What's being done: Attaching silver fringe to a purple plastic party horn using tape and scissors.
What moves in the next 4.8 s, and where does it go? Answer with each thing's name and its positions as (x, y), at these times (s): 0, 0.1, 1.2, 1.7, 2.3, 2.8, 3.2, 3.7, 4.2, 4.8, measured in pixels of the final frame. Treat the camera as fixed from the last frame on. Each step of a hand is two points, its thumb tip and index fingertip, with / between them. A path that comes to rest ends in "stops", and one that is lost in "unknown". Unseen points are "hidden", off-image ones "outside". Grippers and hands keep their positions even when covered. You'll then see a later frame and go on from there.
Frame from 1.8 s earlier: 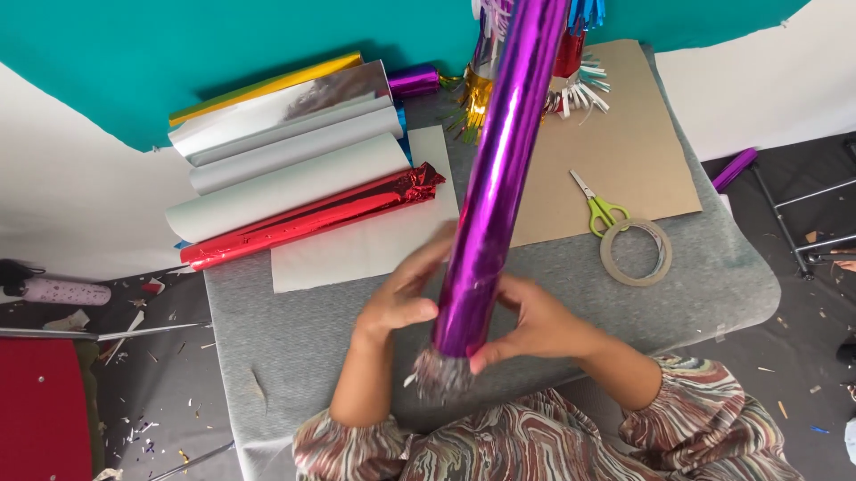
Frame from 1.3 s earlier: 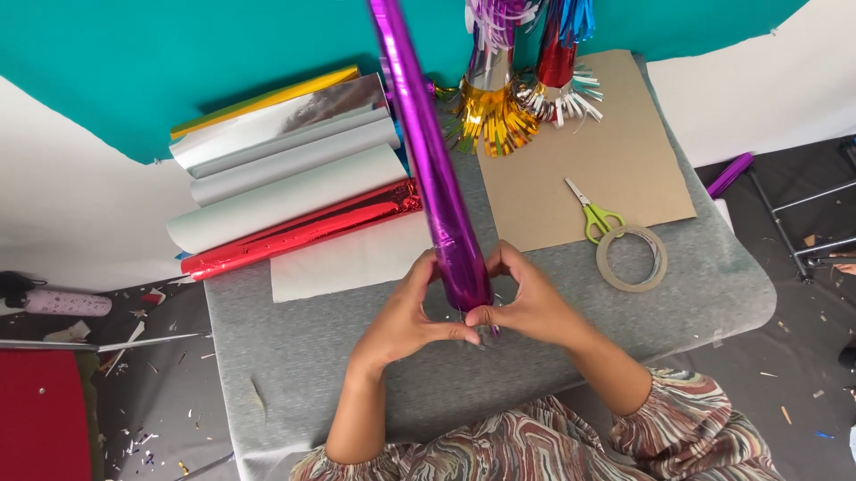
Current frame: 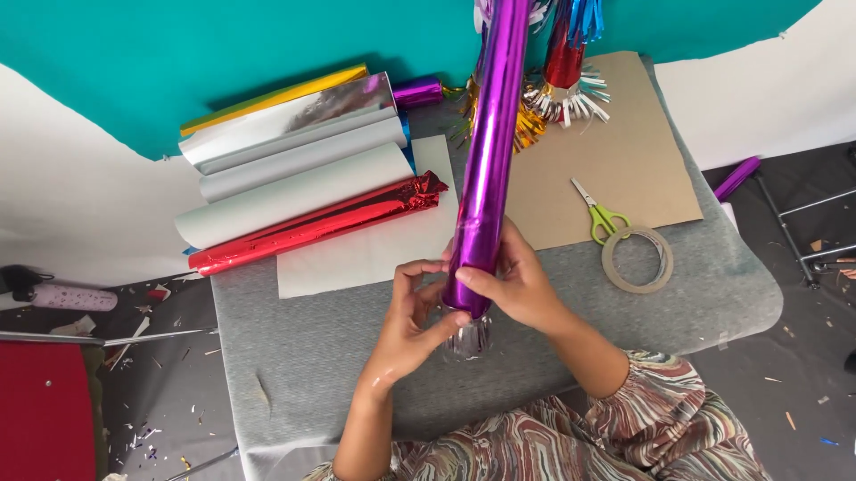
purple party horn with silver fringe: (491, 158) (498, 158) (496, 157) (499, 159) (520, 162) (518, 154) (512, 156) (469, 157) (496, 163) (514, 168)
left hand: (470, 319)/(441, 270) (459, 319)/(441, 282) (453, 315)/(434, 256) (461, 315)/(423, 253) (466, 313)/(442, 278) (476, 324)/(443, 277) (464, 321)/(435, 269) (468, 310)/(449, 265) (441, 319)/(433, 273) (423, 298)/(425, 294)
right hand: (451, 277)/(457, 226) (458, 268)/(463, 225) (466, 272)/(464, 224) (467, 275)/(463, 229) (480, 272)/(473, 231) (477, 266)/(469, 220) (475, 257)/(469, 212) (462, 249)/(461, 202) (484, 251)/(470, 208) (489, 257)/(481, 218)

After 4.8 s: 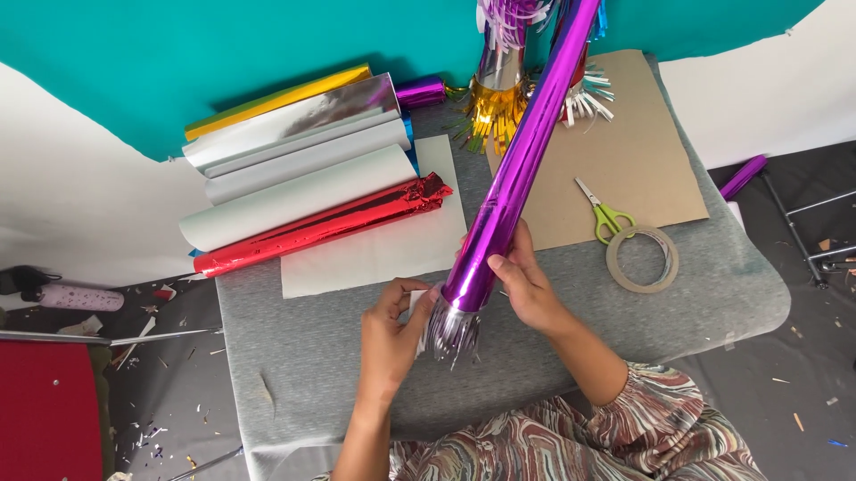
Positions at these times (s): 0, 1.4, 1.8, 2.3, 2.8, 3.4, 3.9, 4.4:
purple party horn with silver fringe: (518, 167) (467, 180) (441, 188) (419, 174) (408, 171) (421, 164) stops
left hand: (427, 298)/(428, 294) (469, 335)/(458, 273) (470, 341)/(471, 311) (469, 323)/(464, 290) (467, 313)/(459, 284) (473, 305)/(462, 266) (470, 285)/(455, 275) (454, 267)/(452, 273)
right hand: (493, 257)/(484, 217) (471, 266)/(455, 221) (466, 267)/(446, 225) (466, 310)/(471, 262) (473, 300)/(466, 259) (469, 293)/(475, 247) (429, 334)/(425, 327) (434, 337)/(425, 324)

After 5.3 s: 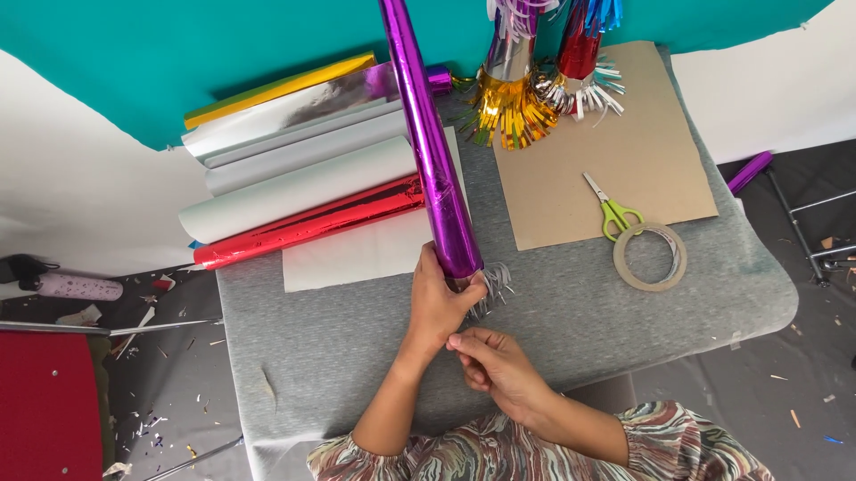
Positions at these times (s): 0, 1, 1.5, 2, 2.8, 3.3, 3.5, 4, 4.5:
purple party horn with silver fringe: (432, 154) (430, 163) (424, 163) (431, 159) (443, 159) (459, 164) (459, 167) (448, 145) (440, 151)
left hand: (480, 279)/(453, 261) (483, 295)/(470, 267) (483, 295)/(468, 261) (483, 304)/(472, 266) (496, 300)/(463, 259) (474, 285)/(480, 256) (477, 284)/(479, 244) (479, 238)/(456, 216) (479, 235)/(450, 218)
right hand: (450, 339)/(459, 353) (484, 281)/(493, 285) (477, 283)/(490, 279) (479, 290)/(484, 263) (470, 254)/(470, 214) (479, 251)/(449, 224) (488, 258)/(448, 226) (467, 279)/(466, 246) (427, 310)/(422, 312)

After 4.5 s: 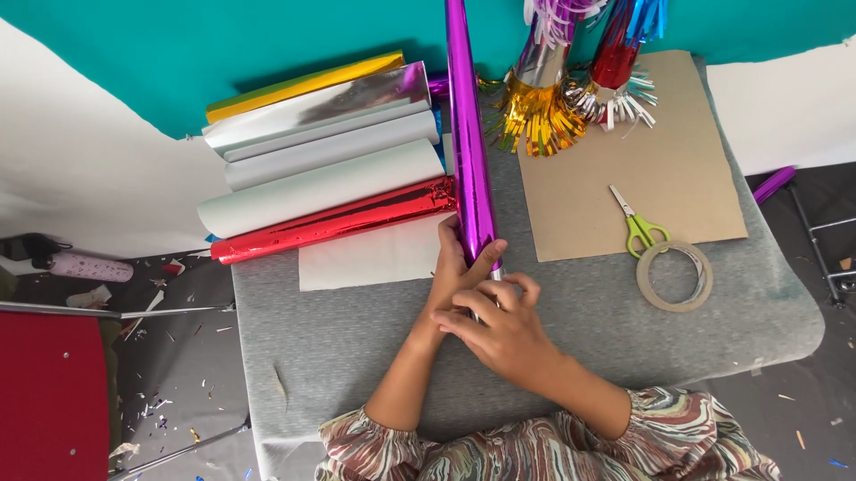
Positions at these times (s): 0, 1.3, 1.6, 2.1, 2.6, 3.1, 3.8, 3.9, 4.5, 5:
purple party horn with silver fringe: (469, 154) (468, 157) (465, 153) (458, 152) (451, 154) (453, 158) (485, 192) (490, 199) stops
roll of tape: (674, 275) (674, 275) (674, 275) (674, 275) (674, 275) (674, 275) (674, 275) (674, 275) (684, 274) (495, 224)
left hand: (505, 243)/(474, 222) (488, 237)/(477, 219) (484, 238)/(475, 220) (489, 248)/(472, 221) (508, 282)/(476, 222) (504, 280)/(472, 225) (485, 242)/(468, 216) (489, 242)/(469, 216) (483, 240)/(467, 225) (509, 259)/(454, 198)
right hand: (449, 317)/(444, 318) (525, 277)/(521, 283) (518, 264)/(511, 271) (502, 267)/(510, 271) (507, 263)/(533, 247) (514, 250)/(526, 237) (525, 268)/(512, 249) (523, 266)/(511, 248) (646, 281)/(660, 286) (509, 255)/(510, 246)

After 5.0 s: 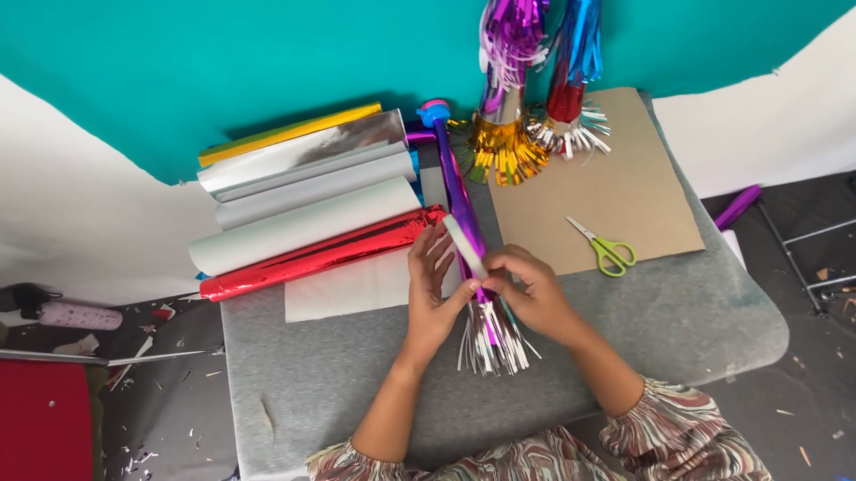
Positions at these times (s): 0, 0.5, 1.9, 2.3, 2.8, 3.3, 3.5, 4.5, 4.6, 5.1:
roll of tape: (464, 249) (441, 254) (453, 288) (447, 287) (443, 298) (439, 302) (440, 303) (442, 310) stops
green-handled scissors: (602, 247) (602, 247) (602, 247) (594, 245) (559, 251) (482, 262) (482, 262) (544, 254) stops
left hand: (480, 280)/(427, 227) (470, 278)/(421, 223) (458, 274)/(448, 237) (452, 272)/(440, 233) (439, 266)/(440, 242) (442, 265)/(441, 240) (444, 266)/(443, 240) (440, 273)/(432, 232) stops
right hand: (481, 277)/(482, 268) (467, 249)/(453, 223) (461, 235)/(451, 230) (600, 257)/(599, 239) (578, 272)/(570, 262) (504, 284)/(512, 265) (502, 277)/(513, 263) (564, 256)/(564, 254) (550, 253)/(553, 248) (441, 261)/(438, 239)

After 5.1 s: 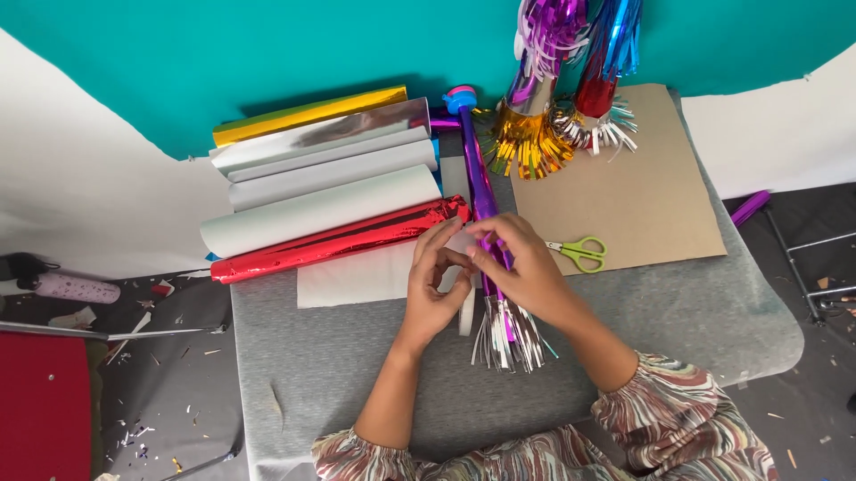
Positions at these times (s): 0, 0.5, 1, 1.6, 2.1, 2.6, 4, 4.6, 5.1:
roll of tape: (467, 305) (465, 305) (470, 307) (473, 299) (467, 297) (472, 298) (475, 302) (476, 308) (457, 329)
green-handled scissors: (572, 250) (572, 250) (572, 250) (572, 250) (572, 250) (566, 250) (517, 257) (589, 242) (596, 247)
left hand: (464, 272)/(457, 223) (467, 270)/(435, 211) (467, 267)/(438, 215) (472, 277)/(446, 221) (469, 263)/(481, 246) (467, 265)/(484, 243) (474, 272)/(487, 244) (472, 275)/(470, 224) (474, 275)/(464, 223)
right hand: (469, 253)/(467, 231) (469, 276)/(471, 274) (444, 326)/(471, 332) (470, 256)/(474, 247) (482, 226)/(473, 217) (590, 265)/(582, 242) (533, 275)/(528, 261) (600, 259)/(601, 242) (477, 322)/(486, 327)

